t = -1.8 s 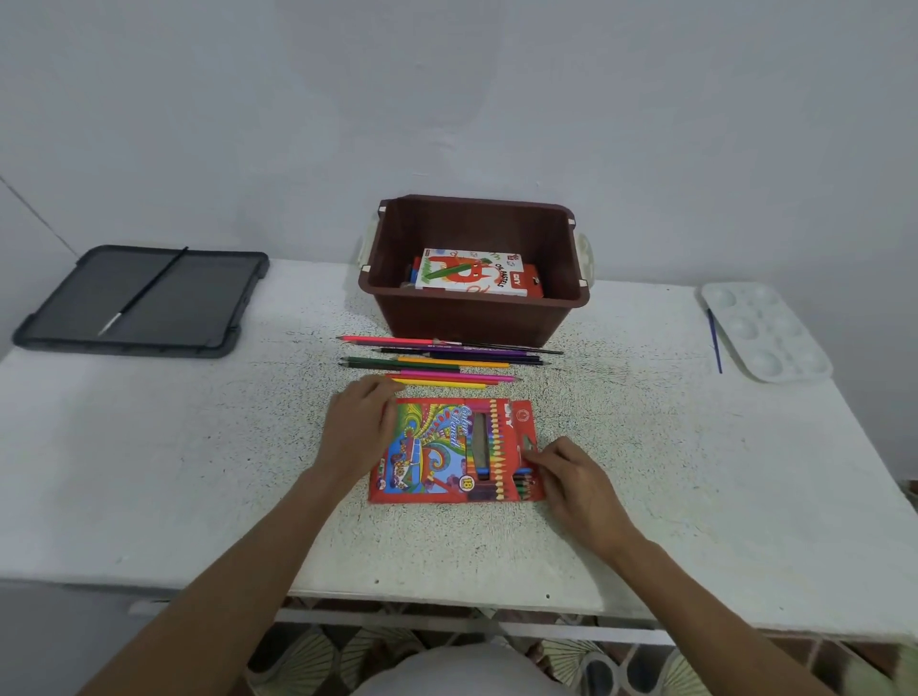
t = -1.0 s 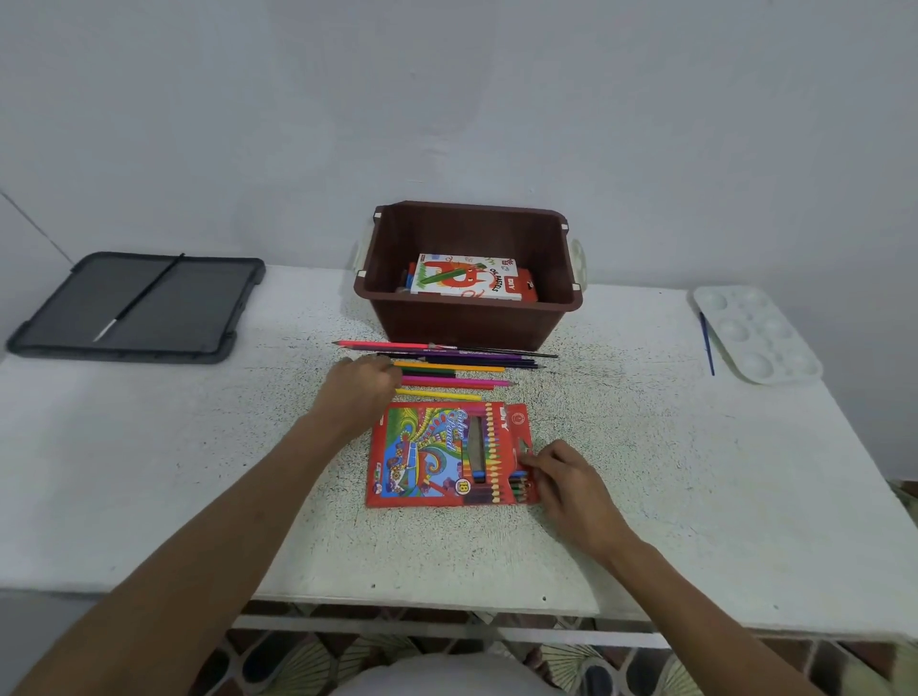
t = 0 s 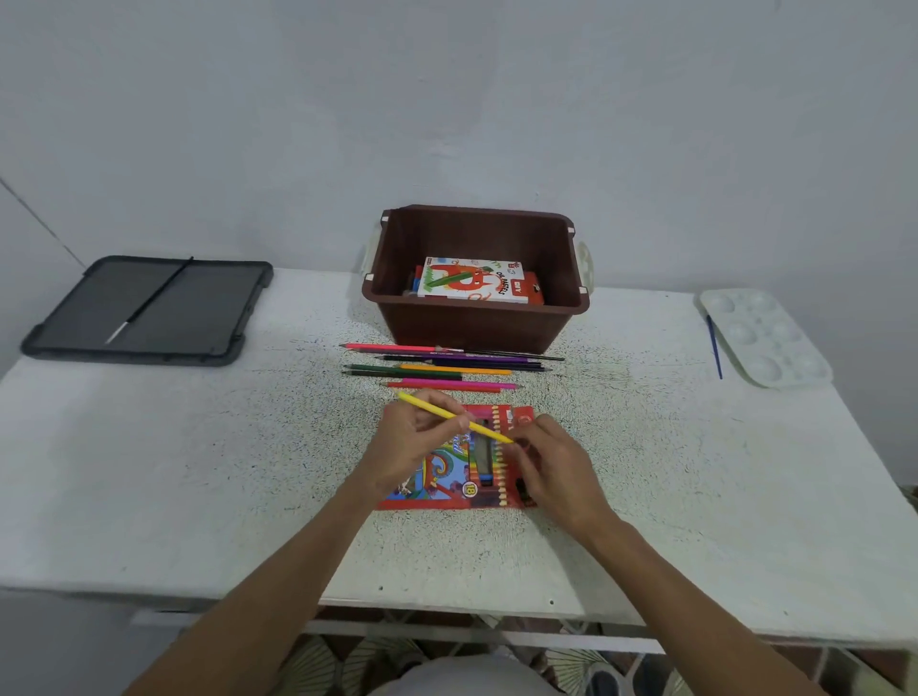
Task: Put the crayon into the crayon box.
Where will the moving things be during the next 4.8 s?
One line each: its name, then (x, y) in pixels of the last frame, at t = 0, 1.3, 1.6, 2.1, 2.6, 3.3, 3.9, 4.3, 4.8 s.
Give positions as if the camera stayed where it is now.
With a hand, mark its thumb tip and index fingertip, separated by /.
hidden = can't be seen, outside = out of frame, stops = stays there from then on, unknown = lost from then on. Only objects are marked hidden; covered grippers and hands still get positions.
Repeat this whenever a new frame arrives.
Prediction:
red colored pencil: (442, 387) (442, 387) (442, 387) (440, 392) (456, 370) (424, 418) (598, 437) (535, 460) hidden
left hand: (464, 424)/(459, 416) (423, 454)/(418, 431) (419, 450)/(415, 429) (391, 392)/(393, 382) (409, 401)/(412, 381) (475, 434)/(471, 424) (413, 450)/(408, 431) stops
right hand: (515, 446)/(511, 437) (539, 480)/(530, 463) (538, 483)/(522, 469) (541, 478)/(528, 458) (530, 461)/(525, 452) (496, 439)/(491, 425) (662, 441)/(659, 431) (555, 475)/(556, 466) (538, 484)/(529, 462)

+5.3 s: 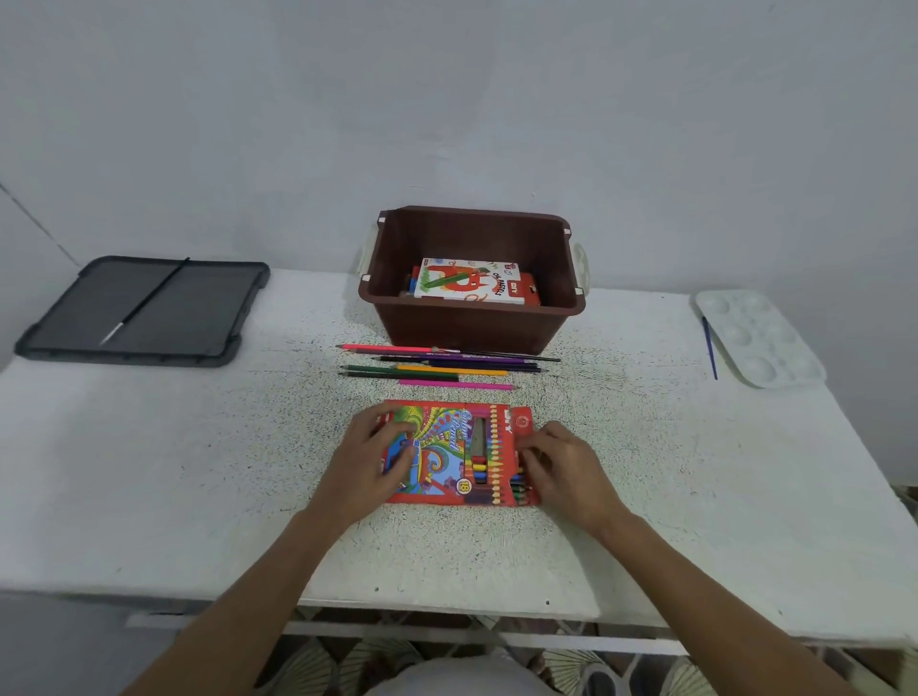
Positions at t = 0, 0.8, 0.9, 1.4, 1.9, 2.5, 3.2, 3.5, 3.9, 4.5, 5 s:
pink colored pencil: (459, 385) (465, 389) (470, 388) (576, 413) (537, 451) (522, 458) hidden hidden hidden hidden hidden
dark brown colored pencil: (400, 376) (400, 376) (400, 376) (400, 376) (400, 376) (400, 376) (406, 380) (404, 391) (417, 375) (441, 417) (570, 442)
left hand: (413, 448)/(409, 427) (426, 460)/(410, 427) (436, 475)/(418, 427) (444, 505)/(423, 423) (446, 504)/(423, 422) (445, 505)/(423, 424) (366, 402)/(371, 380) (365, 400)/(364, 388) (423, 389)/(419, 374) (468, 424)/(464, 416) (407, 436)/(399, 419)
right hand: (524, 452)/(516, 447) (504, 390)/(503, 383) (514, 392)/(512, 381) (630, 415)/(625, 406) (560, 455)/(555, 448) (533, 464)/(522, 452) (543, 446)/(528, 435) (542, 449)/(527, 435) (533, 436)/(526, 421) (501, 431)/(493, 418) (626, 444)/(623, 437)

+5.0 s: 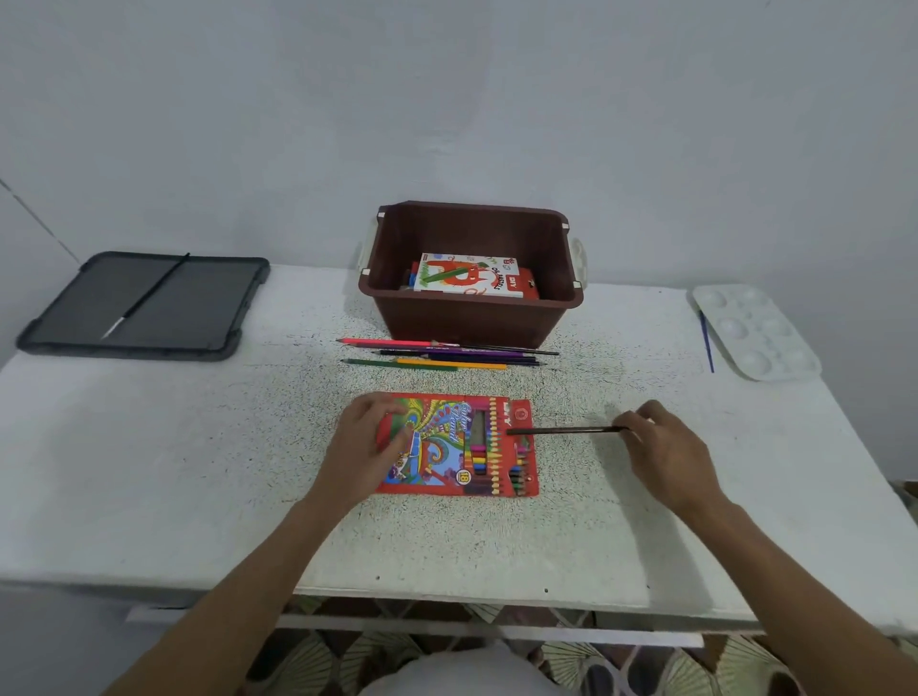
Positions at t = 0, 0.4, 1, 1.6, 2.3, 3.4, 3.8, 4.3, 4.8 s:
green colored pencil: (399, 364) (399, 364) (399, 364) (399, 364) (374, 367) (585, 423) (537, 434) hidden hidden
left hand: (407, 428)/(400, 412) (407, 444)/(402, 422) (404, 439)/(399, 417) (359, 382)/(368, 350) (403, 386)/(401, 379) (410, 426)/(397, 402) (410, 435)/(398, 409) (413, 435)/(399, 410) (413, 383)/(415, 366)
right hand: (624, 435)/(620, 429) (598, 447)/(595, 434) (530, 473)/(518, 447) (527, 454)/(521, 446) (526, 434)/(523, 425) (658, 437)/(649, 422) (574, 447)/(570, 430) (528, 444)/(521, 437) (527, 437)/(520, 427)

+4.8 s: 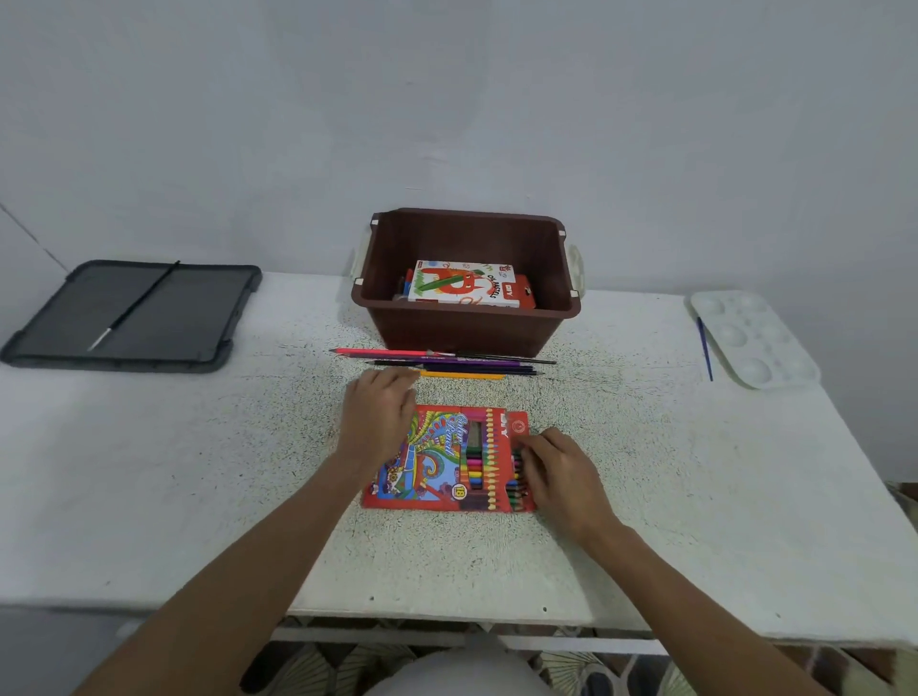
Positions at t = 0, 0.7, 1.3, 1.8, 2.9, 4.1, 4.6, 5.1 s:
black colored pencil: (466, 367) (466, 365) (405, 401) (488, 427) hidden hidden hidden hidden
orange colored pencil: (448, 375) (448, 375) (448, 375) (448, 375) (448, 375) (443, 382) (388, 379) (431, 416)
left hand: (408, 394)/(410, 377) (418, 378)/(431, 358) (459, 417)/(458, 407) (440, 422)/(436, 415) (402, 449)/(393, 434) (397, 388)/(409, 376) (435, 399)/(424, 390) (467, 432)/(459, 422)
right hand: (525, 450)/(517, 439) (520, 455)/(517, 432) (496, 433)/(492, 417) (547, 441)/(543, 433) (521, 454)/(513, 443) (526, 449)/(515, 435) (514, 433)/(508, 418) (497, 435)/(489, 428)

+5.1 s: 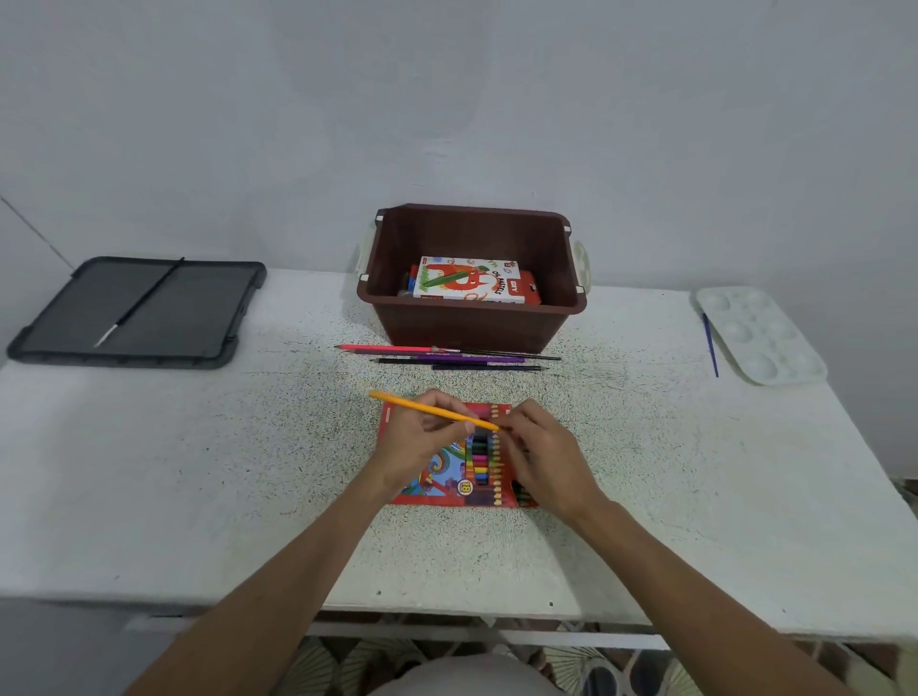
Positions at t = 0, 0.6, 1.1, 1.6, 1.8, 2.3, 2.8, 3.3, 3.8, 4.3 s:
orange colored pencil: (438, 412) (591, 426) (523, 438) hidden hidden hidden hidden hidden hidden hidden
dark navy colored pencil: (489, 367) (489, 367) (489, 367) (489, 367) (489, 367) (473, 383) (487, 406) (546, 417) (590, 423) (583, 414)
left hand: (473, 428)/(465, 418) (408, 443)/(395, 423) (409, 448)/(396, 424) (418, 403)/(419, 394) (438, 389)/(449, 369) (437, 382)/(440, 378) (438, 407)/(437, 402) (436, 427)/(431, 409) (405, 432)/(396, 420) (406, 434)/(396, 418)
right hand: (502, 431)/(495, 424) (657, 434)/(653, 427) (522, 468)/(524, 444) (531, 446)/(524, 427) (532, 442)/(525, 423) (530, 443)/(524, 424) (530, 432)/(537, 399) (605, 434)/(592, 413) (647, 440)/(635, 425) (642, 427)/(630, 412)

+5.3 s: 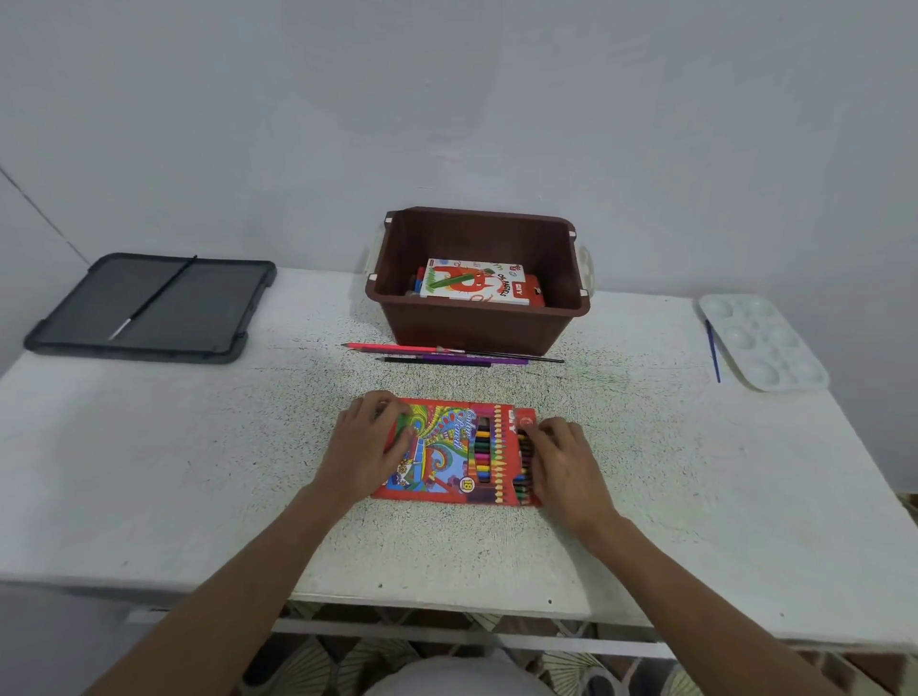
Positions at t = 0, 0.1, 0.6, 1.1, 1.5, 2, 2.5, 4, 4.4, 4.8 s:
black colored pencil: (433, 362) (433, 362) (433, 362) (442, 372) (402, 370) (451, 407) (578, 417) hidden hidden hidden
purple colored pencil: (472, 360) (472, 360) (472, 360) (472, 360) (472, 360) (472, 360) (472, 360) (472, 360) (471, 384) (475, 363)
left hand: (411, 429)/(402, 413) (409, 428)/(401, 412) (389, 372)/(400, 349) (398, 378)/(399, 368) (450, 401)/(445, 390) (462, 414)/(459, 404) (421, 439)/(403, 396) (439, 387)/(435, 361) (421, 385)/(421, 372) (422, 385)/(424, 377)
right hand: (529, 462)/(530, 430) (528, 464)/(527, 430) (537, 453)/(531, 425) (533, 442)/(529, 418) (499, 423)/(501, 398) (525, 425)/(520, 415) (653, 429)/(642, 424) (522, 460)/(525, 415) (522, 453)/(524, 414) (528, 438)/(522, 411)

